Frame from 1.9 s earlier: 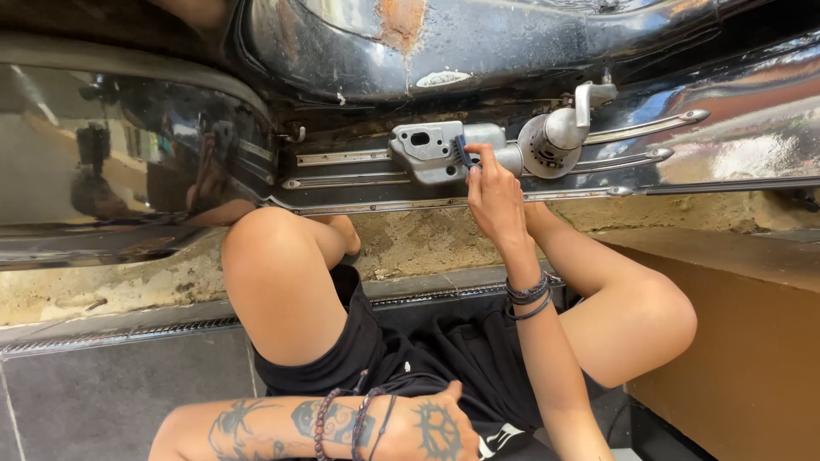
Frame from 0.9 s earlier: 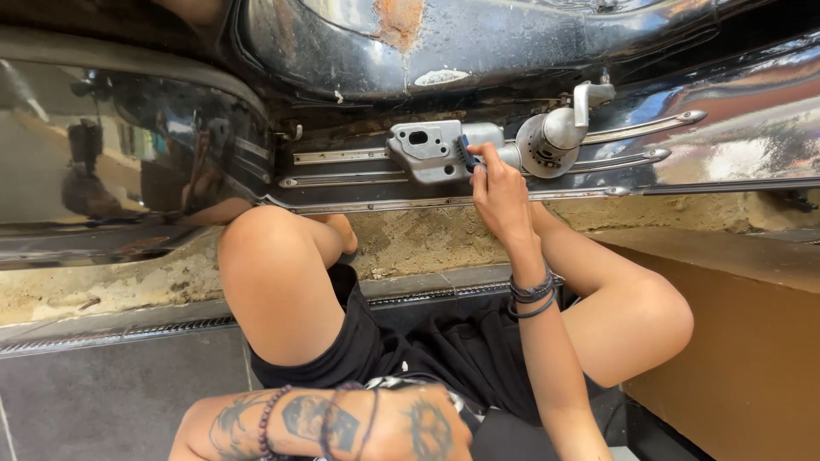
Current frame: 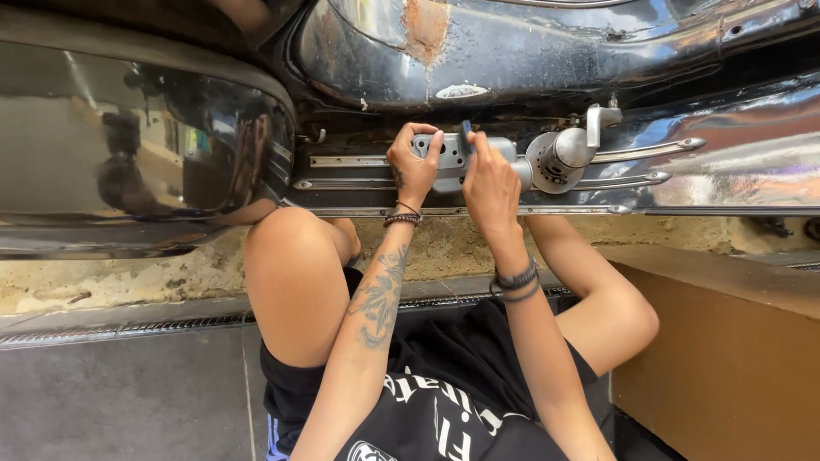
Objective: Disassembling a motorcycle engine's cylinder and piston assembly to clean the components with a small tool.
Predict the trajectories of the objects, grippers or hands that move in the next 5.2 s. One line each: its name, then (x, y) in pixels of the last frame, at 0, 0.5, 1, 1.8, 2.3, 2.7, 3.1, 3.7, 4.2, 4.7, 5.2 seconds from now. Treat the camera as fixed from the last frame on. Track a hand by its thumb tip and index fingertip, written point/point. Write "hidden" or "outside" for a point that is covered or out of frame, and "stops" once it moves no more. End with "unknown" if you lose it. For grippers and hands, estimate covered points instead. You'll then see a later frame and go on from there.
small blue brush: (468, 138) (473, 140) (474, 149) (478, 161) (490, 172) (486, 144) (475, 184) (505, 180) (518, 189) (521, 186) (486, 178)
left hand: (441, 131)/(436, 129) (441, 132)/(437, 133) (441, 132)/(437, 133) (438, 132)/(436, 134) (437, 131)/(435, 134) (437, 132)/(433, 135) (438, 132)/(434, 135) (442, 137)/(438, 134) (444, 137)/(438, 134) (441, 135)/(437, 135) (414, 130)/(437, 136)
right hand: (477, 162)/(467, 144) (480, 159)/(473, 139) (481, 168)/(472, 149) (486, 178)/(476, 161) (496, 188)/(488, 169) (492, 167)/(483, 150) (482, 194)/(476, 178) (471, 186)/(476, 183) (492, 187)/(496, 185) (495, 180)/(501, 180) (459, 162)/(470, 160)

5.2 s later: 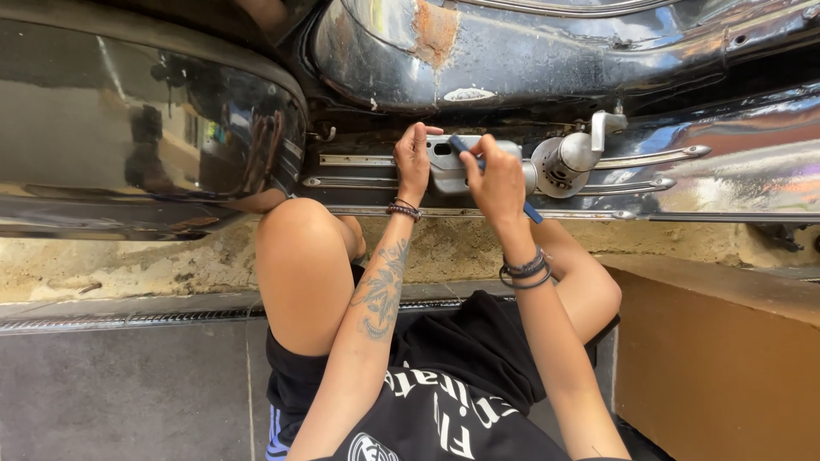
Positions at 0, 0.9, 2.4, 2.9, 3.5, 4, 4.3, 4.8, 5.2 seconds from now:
silver metal housing with holes: (456, 165) (462, 148) (468, 160) (468, 162) (487, 157) (486, 160) (487, 158) (483, 162) (483, 164)
small blue brush: (487, 172) (469, 179) (500, 156) (500, 192) (505, 201) (535, 208) (518, 205) (527, 170) (533, 175)
left hand: (418, 123)/(440, 131) (383, 127)/(440, 129) (450, 134)/(439, 127) (447, 128)/(440, 128) (487, 149)/(486, 136) (489, 148)/(488, 137) (488, 148)/(487, 138) (474, 143)/(489, 127) (471, 144)/(488, 128)
right hand: (461, 155)/(472, 153) (443, 168)/(455, 165) (495, 157)/(506, 159) (494, 191)/(501, 195) (505, 196)/(503, 181) (528, 192)/(532, 191) (506, 190)/(512, 187) (510, 157)/(515, 156) (517, 167)/(523, 169)

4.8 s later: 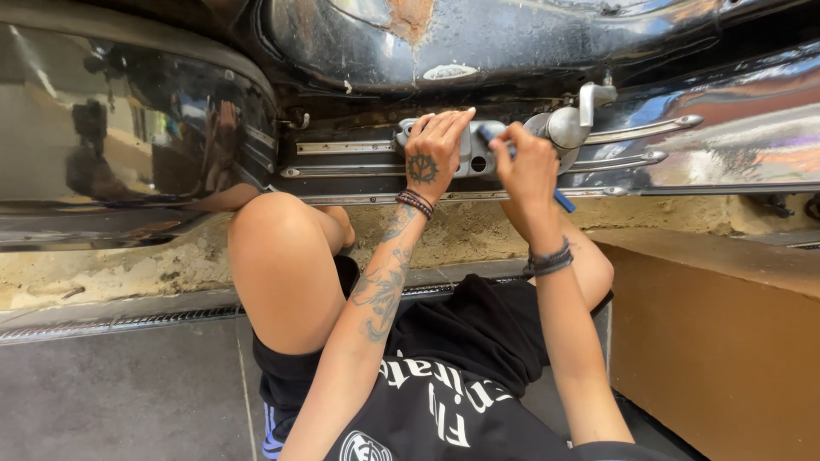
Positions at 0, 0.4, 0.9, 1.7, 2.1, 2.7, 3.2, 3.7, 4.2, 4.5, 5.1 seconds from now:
silver metal housing with holes: (469, 149) (469, 150) (469, 147) (471, 145) (476, 143) (480, 127) (464, 136) (469, 139) (477, 139) (470, 136) (469, 135)
small blue brush: (515, 155) (522, 160) (491, 133) (481, 219) (486, 235) (500, 194) (487, 134) (512, 142) (548, 176) (487, 164) (462, 167)
left hand: (459, 128)/(474, 112) (456, 130)/(473, 113) (454, 131)/(473, 116) (474, 162)/(474, 122) (462, 174)/(472, 114) (469, 123)/(464, 98) (425, 123)/(450, 119) (429, 124)/(451, 120) (453, 135)/(451, 122) (429, 127)/(451, 120) (417, 124)/(452, 121)
right hand: (497, 142)/(502, 141) (505, 152)/(511, 153) (485, 136)/(491, 138) (476, 219)/(480, 215) (482, 233)/(483, 230) (500, 193)/(507, 173) (490, 146)/(483, 129) (506, 148)/(500, 132) (539, 172)/(540, 156) (483, 166)/(475, 149) (455, 163)/(446, 151)

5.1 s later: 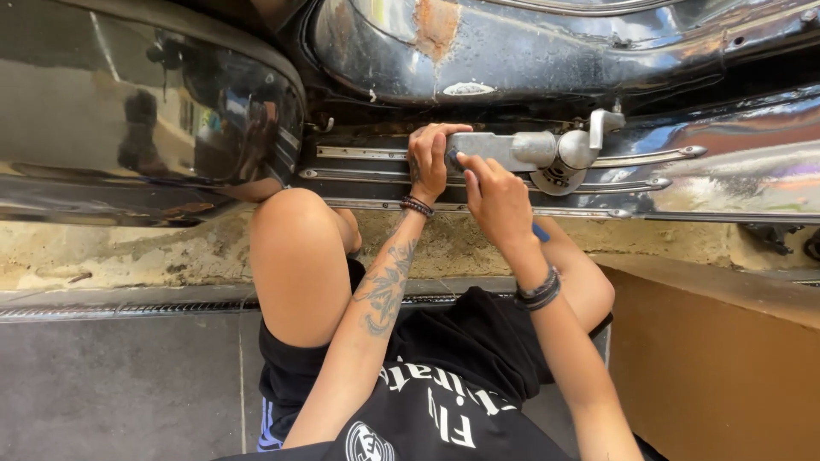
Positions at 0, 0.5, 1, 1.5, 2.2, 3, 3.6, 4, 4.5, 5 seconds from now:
silver metal housing with holes: (484, 147) (485, 152) (491, 150) (480, 152) (478, 148) (466, 152) (504, 169) (515, 173) (513, 173) (506, 171)
small blue brush: (477, 177) (485, 184) (496, 177) (528, 162) (541, 171) (500, 191) (520, 184) (511, 202) (507, 199) (526, 207)
left hand: (436, 133)/(469, 133) (438, 132)/(470, 133) (436, 130)/(470, 132) (440, 177)/(443, 122) (454, 164)/(484, 121) (410, 137)/(444, 117) (480, 172)/(487, 147) (490, 164)/(494, 146) (491, 153)/(495, 154) (479, 136)/(488, 149)
right hand: (470, 173)/(461, 161) (478, 184)/(466, 171) (492, 177)/(484, 163) (523, 160)/(519, 144) (540, 165)/(542, 143) (491, 182)/(490, 168) (514, 183)/(517, 167) (510, 201)/(514, 185) (506, 198)/(507, 189) (524, 207)/(525, 200)

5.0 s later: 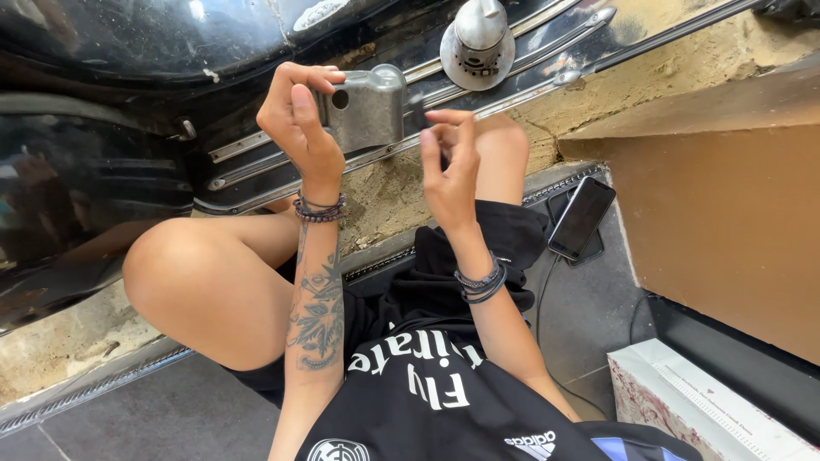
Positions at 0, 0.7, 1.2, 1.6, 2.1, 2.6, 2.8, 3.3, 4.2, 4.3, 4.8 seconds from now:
silver metal housing with holes: (363, 109) (345, 113) (337, 109) (339, 99) (348, 97) (341, 82) (333, 77) (325, 81) (334, 80) (332, 77) (341, 73)
small blue brush: (428, 132) (397, 99) (411, 95) (420, 95) (424, 100) (402, 84) (424, 80) (351, 140) (361, 142) (362, 138) (366, 119)
left hand: (295, 86)/(335, 91) (289, 70)/(295, 86) (315, 67)/(294, 64) (316, 74)/(299, 64) (314, 68)/(305, 67) (358, 105)/(303, 60) (341, 96)/(291, 66) (328, 93)/(279, 72) (349, 106)/(297, 65) (347, 108)/(296, 68) (348, 106)/(301, 71)
right hand: (424, 134)/(425, 124) (404, 107)/(405, 105) (414, 104)/(411, 100) (420, 102)/(417, 94) (426, 103)/(424, 100) (403, 89)/(402, 85) (426, 89)/(429, 78) (359, 145)/(350, 132) (351, 138)/(343, 142) (355, 123)/(351, 128) (350, 122)/(349, 135)

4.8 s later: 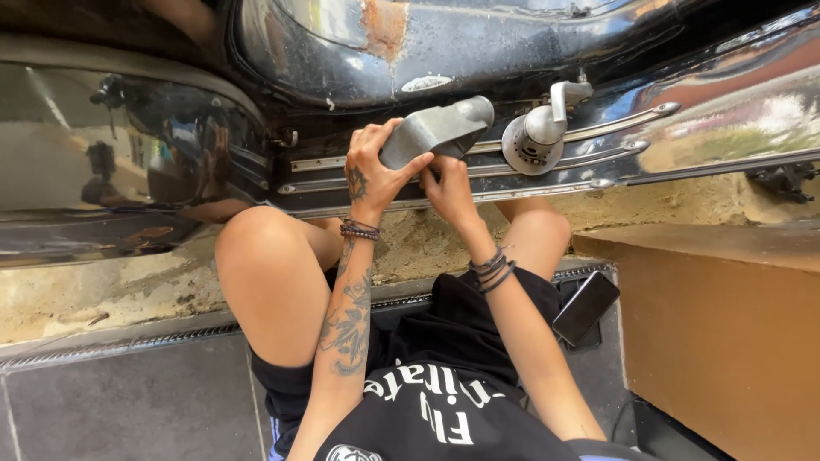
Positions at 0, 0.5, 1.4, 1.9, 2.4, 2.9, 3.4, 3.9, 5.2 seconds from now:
silver metal housing with holes: (436, 132) (437, 140) (435, 151) (436, 150) (433, 145) (432, 142) stops
small blue brush: (433, 172) (465, 182) (527, 194) (585, 166) (572, 144) (591, 178) (522, 184) (510, 168) hidden
metal piston: (542, 128) (542, 128) (542, 128) (542, 128) (543, 130) (571, 147) (468, 180) (447, 163) (432, 209)
left hand: (431, 157)/(401, 122) (431, 144)/(398, 121) (416, 145)/(395, 141) (402, 136)/(390, 143) (397, 137)/(383, 132) (402, 137)/(390, 118) (483, 210)/(475, 141) (469, 183)/(441, 136) (429, 235)/(413, 159)
right hand: (419, 171)/(414, 181) (474, 188)/(459, 176) (513, 198)/(539, 175) (548, 151)/(626, 138) (521, 131)/(614, 99) (555, 148)/(634, 154) (481, 187)/(567, 149) (508, 176)/(526, 144) (426, 255)/(504, 149)

